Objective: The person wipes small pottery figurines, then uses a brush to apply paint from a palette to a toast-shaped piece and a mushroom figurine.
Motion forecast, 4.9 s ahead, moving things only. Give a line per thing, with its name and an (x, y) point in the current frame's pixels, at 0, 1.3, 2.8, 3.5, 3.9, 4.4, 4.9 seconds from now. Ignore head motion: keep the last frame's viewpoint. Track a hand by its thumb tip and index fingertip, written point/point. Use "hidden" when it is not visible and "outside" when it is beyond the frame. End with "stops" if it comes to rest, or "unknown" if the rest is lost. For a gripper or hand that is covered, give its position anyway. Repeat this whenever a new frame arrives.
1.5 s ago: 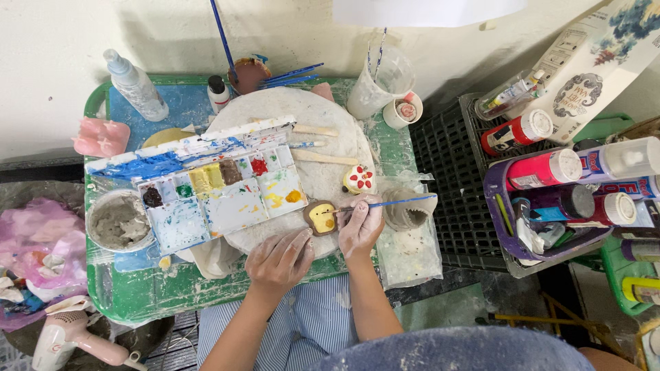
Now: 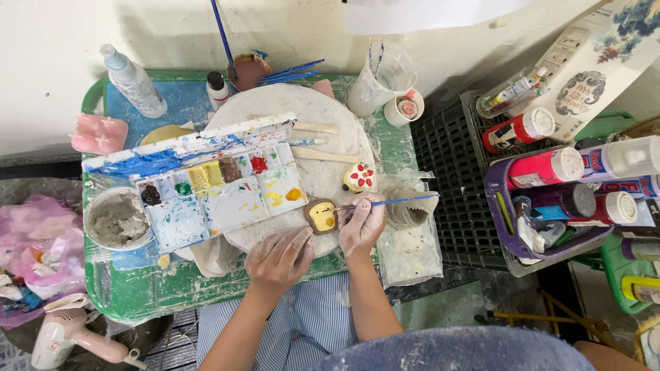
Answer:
thin blue paintbrush: (392, 202) (403, 232) stops
toast-shaped pottery piece: (322, 216) (322, 216) (335, 215) stops
left hand: (305, 237)/(306, 229) (317, 239)/(309, 227) (338, 237)/(320, 187) stops
right hand: (365, 200)/(357, 203) (381, 210)/(376, 209) (369, 223)/(366, 219) stops

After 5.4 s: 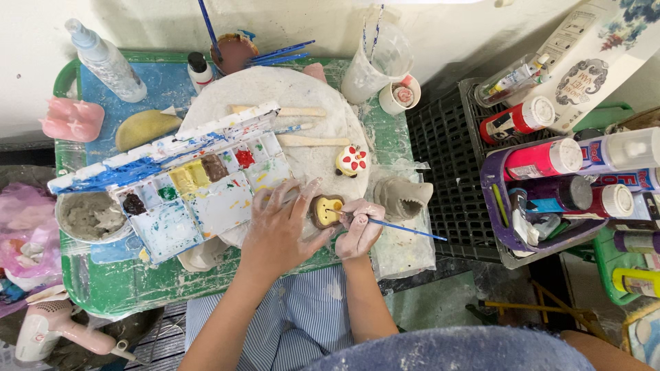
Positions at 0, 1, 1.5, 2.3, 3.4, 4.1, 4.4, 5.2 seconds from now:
thin blue paintbrush: (396, 227) (404, 227) (416, 242) (426, 197) (257, 25) (284, 7) (284, 18) (319, 24)
white folding paint palette: (196, 188) (196, 188) (196, 188) (196, 188) (211, 172) (214, 180) (214, 182) (221, 184)
left hand: (332, 233)/(312, 183) (305, 269)/(285, 238) (308, 268)/(294, 244) (163, 283)/(146, 272) (113, 167)/(123, 155) (110, 170)/(125, 158) (105, 172)/(120, 157) (145, 228)/(137, 197)
right hand: (361, 216)/(359, 211) (384, 218)/(375, 219) (391, 235)/(382, 233) (402, 174)/(388, 171) (250, 35)/(259, 36) outside/(293, 3) (277, 12)/(290, 17) (316, 26)/(320, 26)

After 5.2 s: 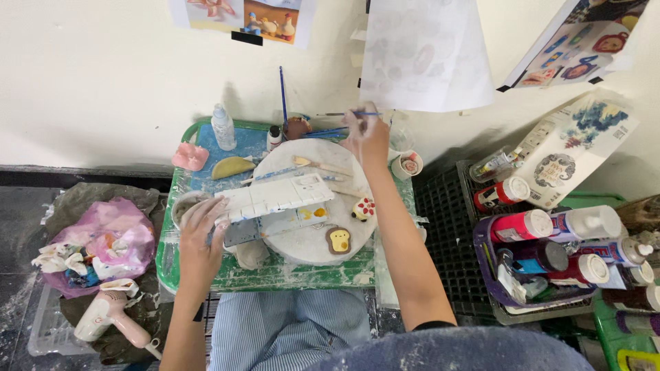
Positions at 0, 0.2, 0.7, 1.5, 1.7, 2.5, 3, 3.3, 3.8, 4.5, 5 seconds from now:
thin blue paintbrush: (351, 113) (399, 175) (406, 250) (419, 256) (440, 267) (456, 283) (440, 272) (432, 269) (400, 255) (367, 250) (368, 254)
toast-shaped pottery piece: (338, 241) (338, 241) (338, 241) (343, 245) (361, 259) (389, 279) stops
red-spotted mushroom figurine: (364, 209) (364, 209) (364, 209) (364, 209) (364, 209) (364, 209) (363, 208) (344, 229) (323, 243) (331, 247) (333, 253)
left hand: (225, 224)/(225, 204) (232, 237)/(228, 217) (325, 258)/(313, 224) (346, 265)/(327, 228) (365, 280)/(344, 231) (389, 290)/(387, 255) (372, 219)/(361, 183) (335, 222)/(340, 207) (311, 233)/(325, 223) (325, 257)/(319, 224) (332, 269)/(318, 238)
right hand: (349, 114)/(352, 114) (391, 172)/(380, 166) (412, 253)/(399, 248) (426, 261)/(412, 256) (448, 272)/(435, 266) (464, 286)/(451, 278) (447, 277)/(435, 270) (436, 272)/(428, 264) (395, 260)/(392, 250) (336, 267)/(358, 239) (344, 267)/(362, 239)

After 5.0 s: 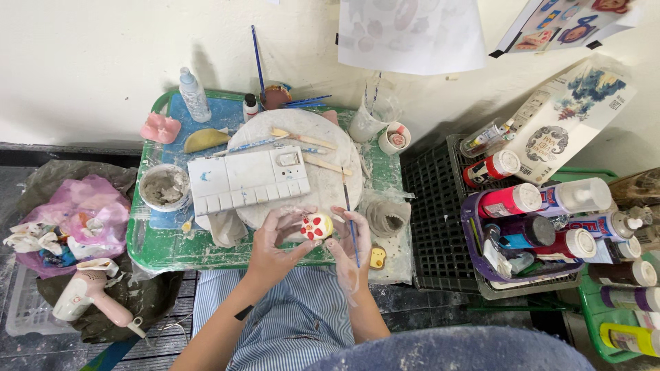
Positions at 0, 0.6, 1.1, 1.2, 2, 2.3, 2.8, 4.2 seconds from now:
thin blue paintbrush: (352, 227) (397, 235) (320, 228) (293, 218) (267, 175) stops
red-spotted mushroom figurine: (317, 227) (327, 205) (330, 200) stops
left hand: (315, 242)/(300, 212) (329, 216)/(315, 188) (224, 218)/(214, 207) (197, 216)/(174, 202) (223, 213)/(203, 193) (233, 207)/(204, 183) (424, 220)/(426, 200) (577, 205)/(594, 175)
right hand: (327, 241)/(345, 212) (398, 233)/(388, 216) (317, 227)/(308, 222) (295, 223)/(285, 213) (252, 202)/(262, 174) (258, 220)/(269, 187) (434, 252)/(450, 233) (550, 192)/(556, 181)

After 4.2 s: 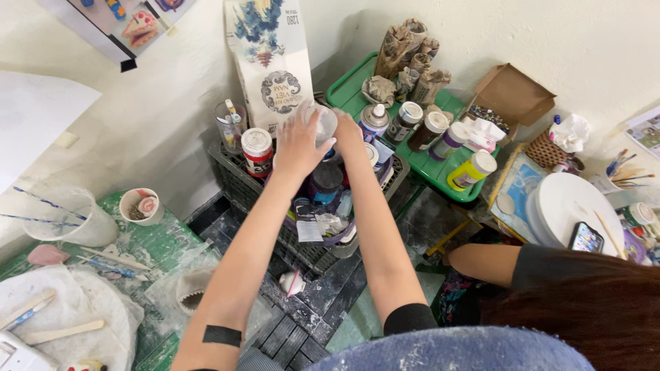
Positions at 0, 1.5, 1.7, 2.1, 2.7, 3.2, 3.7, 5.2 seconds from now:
black jar lid: hidden outside outside outside outside outside (37, 343) (33, 355)
left hand: (330, 143)/(317, 109) outside outside outside outside outside outside outside
right hand: (329, 128)/(324, 116) outside outside outside outside outside (11, 369)/(31, 310) outside

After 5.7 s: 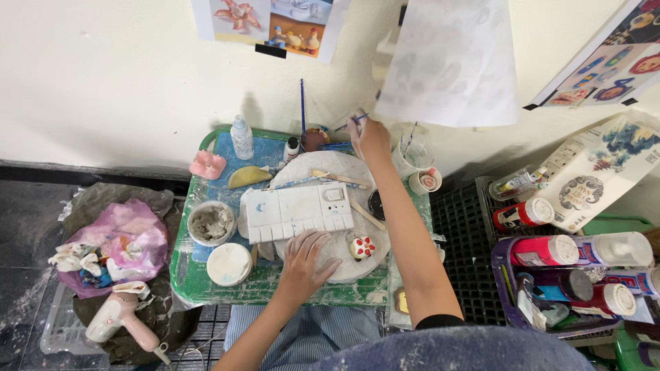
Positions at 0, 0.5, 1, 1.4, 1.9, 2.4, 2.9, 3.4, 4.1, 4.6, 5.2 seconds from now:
thin blue paintbrush: (351, 123) (379, 186) (322, 300) (308, 286) (312, 283) (305, 293) (361, 260) (332, 116) (339, 120) (362, 148) (317, 285)
gray wiping cloth: (267, 251) (267, 251) (266, 261) (271, 266) (270, 267) (269, 265) (266, 265) (266, 262) (268, 264) (269, 264) (270, 274)
left hand: (337, 263)/(325, 236) (283, 275)/(278, 264) (276, 278)/(268, 261) (280, 287)/(268, 279) (279, 285)/(268, 275) (279, 284)/(268, 278) (278, 285)/(266, 270) (279, 282)/(266, 272) (279, 285)/(267, 276) (275, 282)/(266, 276) (272, 291)/(267, 285)
right hand: (348, 123)/(350, 123) (368, 172)/(360, 172) (310, 290)/(308, 287) (301, 282)/(302, 278) (307, 279)/(304, 279) (299, 289)/(298, 286) (356, 247)/(339, 255) (325, 119)/(334, 120) (338, 116)/(344, 116) (349, 157)/(356, 162) (307, 278)/(310, 280)

